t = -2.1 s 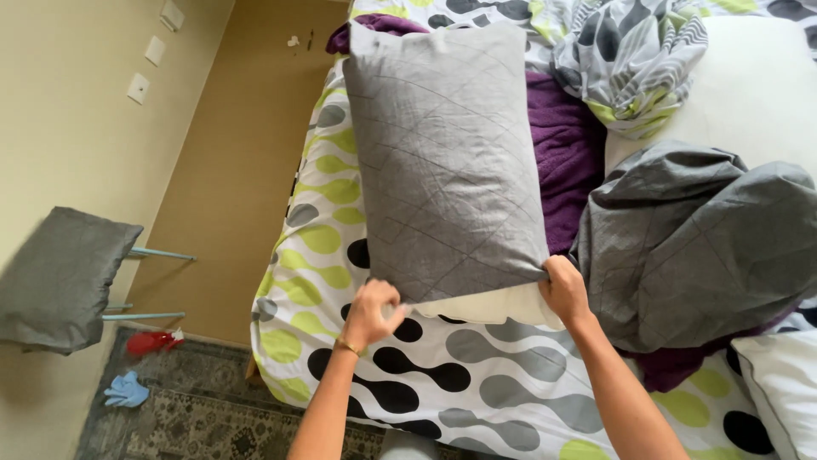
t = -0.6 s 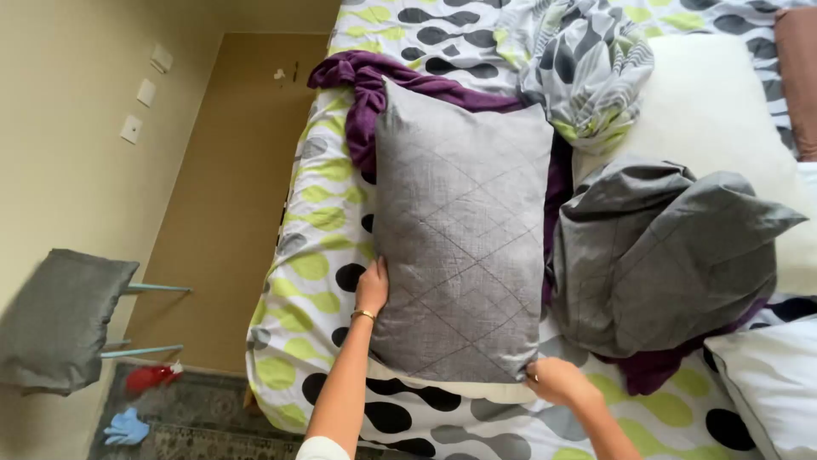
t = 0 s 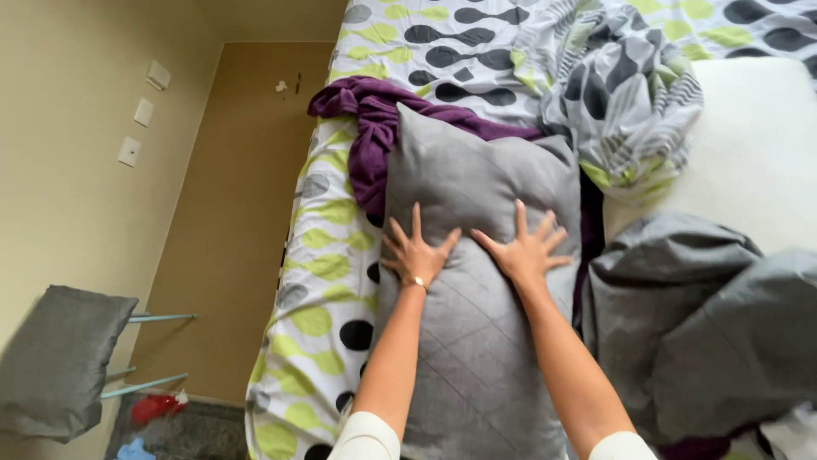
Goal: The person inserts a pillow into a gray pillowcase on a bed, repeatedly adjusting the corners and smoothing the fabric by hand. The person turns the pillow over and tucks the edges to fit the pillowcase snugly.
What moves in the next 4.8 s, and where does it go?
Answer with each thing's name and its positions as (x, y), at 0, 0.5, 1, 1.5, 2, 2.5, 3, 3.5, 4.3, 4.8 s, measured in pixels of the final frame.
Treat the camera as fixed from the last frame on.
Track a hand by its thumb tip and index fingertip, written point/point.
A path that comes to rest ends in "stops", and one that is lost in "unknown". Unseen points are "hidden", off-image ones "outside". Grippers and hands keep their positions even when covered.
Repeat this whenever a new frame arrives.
gray pillowcase: (480, 287) (466, 266) (508, 268) (511, 253) (508, 250) (516, 237) (511, 254) (501, 304) (477, 318) (479, 335)
left hand: (459, 235)/(416, 208) (419, 237)/(391, 216) (447, 234)/(433, 225) (421, 178)/(419, 190) (413, 205)/(413, 217) (421, 241)/(420, 247) (417, 266)/(423, 269) (407, 284)/(409, 286) (379, 289)/(385, 287) (390, 335)/(393, 325)
right hand: (473, 235)/(515, 205) (487, 213)/(522, 188) (436, 227)/(460, 187) (431, 210)/(446, 181) (417, 198)/(415, 175) (410, 182)/(421, 169) (444, 254)/(441, 227) (608, 260)/(603, 268) (562, 360)/(562, 362) (565, 371)/(559, 367)

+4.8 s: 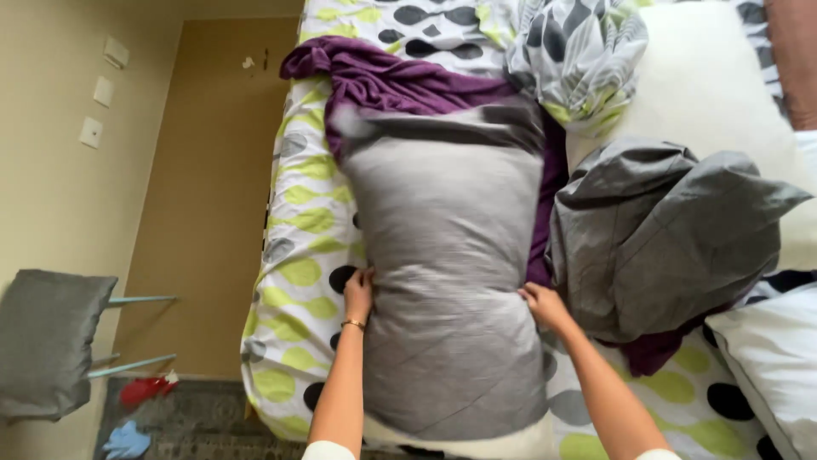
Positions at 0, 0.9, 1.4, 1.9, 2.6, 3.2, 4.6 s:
gray pillowcase: (449, 271) (451, 278) (483, 178) (468, 166) (475, 167) (480, 176) (479, 174)
cream pillow: (479, 446) (486, 442) (470, 396) (470, 310) (472, 324) (469, 341) (470, 317)
left hand: (371, 280)/(373, 272) (418, 280)/(410, 293) (425, 221)/(421, 213) (422, 281)/(412, 260) (423, 299)/(431, 297) (437, 315)/(433, 326) (415, 240)/(423, 249)
right hand: (525, 292)/(521, 290) (507, 316)/(505, 312) (445, 248)/(473, 252) (456, 297)/(450, 263) (490, 276)/(485, 272) (485, 322)/(487, 310) (500, 303)/(515, 276)

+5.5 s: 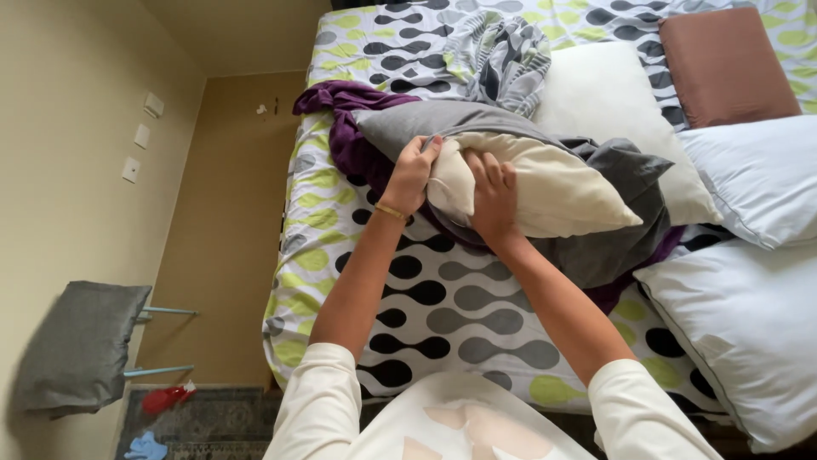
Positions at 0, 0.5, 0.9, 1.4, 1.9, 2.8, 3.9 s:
gray pillowcase: (440, 121) (441, 90) (428, 74) (403, 76) (394, 63) (367, 25) (360, 21)
cream pillow: (536, 185) (527, 146) (511, 125) (479, 123) (459, 113) (441, 55) (418, 61)
left hand: (437, 134)/(442, 142) (401, 92)/(405, 105) (374, 80)/(379, 93) (351, 71)/(351, 83) (325, 59)/(331, 73) (325, 79)/(314, 69) (306, 36)/(302, 45)
right hand: (470, 173)/(460, 158) (441, 135)/(440, 131) (431, 134)/(428, 131) (360, 144)/(353, 113) (375, 132)/(354, 105) (352, 89)/(334, 83) (360, 94)/(369, 77)

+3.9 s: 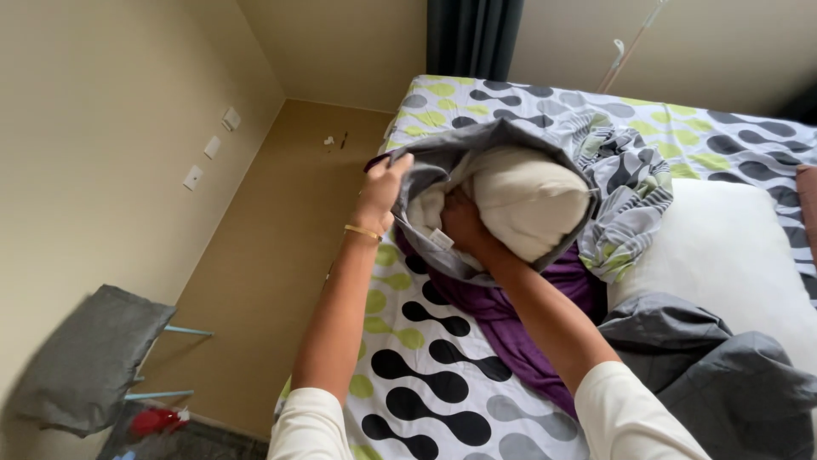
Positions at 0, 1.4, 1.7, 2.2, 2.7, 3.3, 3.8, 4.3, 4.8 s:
gray pillowcase: (472, 143) (497, 204) (515, 210) (462, 263) (450, 252) (448, 264) (460, 270) (460, 282) (462, 391)
cream pillow: (521, 198) (487, 280) (481, 322) (446, 376) (427, 359) (378, 348) (394, 364) (359, 384) outside
left hand: (416, 154)/(406, 154) (418, 215)/(420, 207) (402, 265)/(410, 253) (369, 345)/(366, 343) (478, 348)/(485, 352) (458, 321)/(467, 321) (464, 372)/(465, 358) (454, 435)/(439, 441) outside
right hand: (446, 203)/(460, 190) (558, 257)/(564, 250) (553, 304)/(568, 299) (526, 371)/(523, 358) (504, 346)/(500, 338) (492, 396)/(496, 405) (522, 394)/(518, 398) (507, 414)/(508, 408) (541, 361)/(547, 356)

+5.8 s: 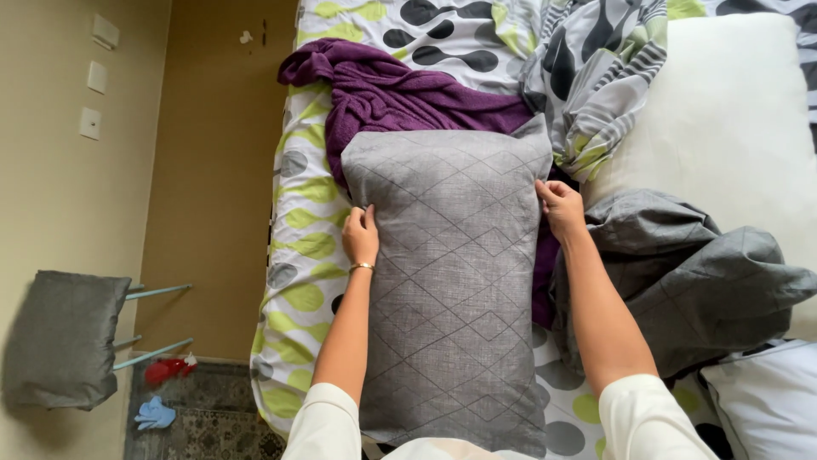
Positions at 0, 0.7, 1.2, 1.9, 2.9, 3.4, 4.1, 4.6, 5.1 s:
gray pillowcase: (449, 284) (460, 307) (453, 321) (453, 312) (466, 294) (458, 299) (459, 314) stops
left hand: (374, 207)/(367, 221) (383, 261)/(370, 270) (377, 261)/(369, 276) (535, 224)/(508, 221) (533, 217)/(519, 226) (531, 225)/(517, 227) (510, 249)/(509, 236) (534, 245)/(526, 240) (536, 245)/(526, 244)
right hand: (534, 182)/(540, 188) (558, 238)/(559, 241) (544, 257)/(543, 261) (526, 246)/(525, 250) (513, 195)/(521, 201) (533, 223)/(535, 225) (536, 254)/(537, 256) (546, 248)/(544, 249) (545, 249)/(543, 251)

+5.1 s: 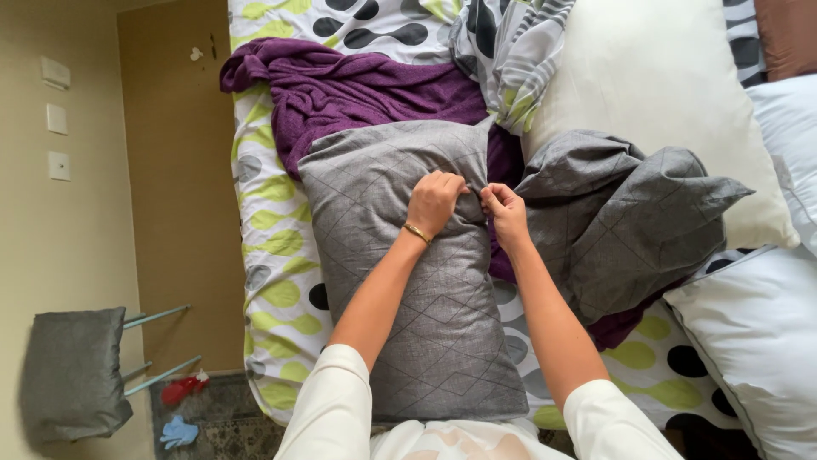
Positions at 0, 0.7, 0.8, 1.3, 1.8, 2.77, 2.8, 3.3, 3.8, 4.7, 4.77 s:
gray pillowcase: (411, 268) (415, 268) (416, 268) (410, 271) (420, 278) (453, 238) (455, 238) (424, 258) (412, 263) stops
left hand: (469, 184)/(460, 185) (474, 185)/(460, 184) (473, 185)/(460, 184) (474, 237)/(459, 230) (340, 220)/(340, 231) (370, 216)/(374, 226) (370, 216)/(373, 226) (360, 240)/(352, 244) (366, 253)/(362, 252) (357, 229)/(357, 236) (359, 230)/(358, 236)
right hand: (482, 187)/(482, 190) (469, 191)/(470, 189) (471, 194)/(474, 194) (466, 250)/(470, 248) (441, 234)/(467, 199) (362, 196)/(366, 177) (361, 194)/(366, 175) (358, 242)/(349, 219) (351, 238)/(360, 236) (359, 246)/(367, 233) (355, 256)/(357, 231)

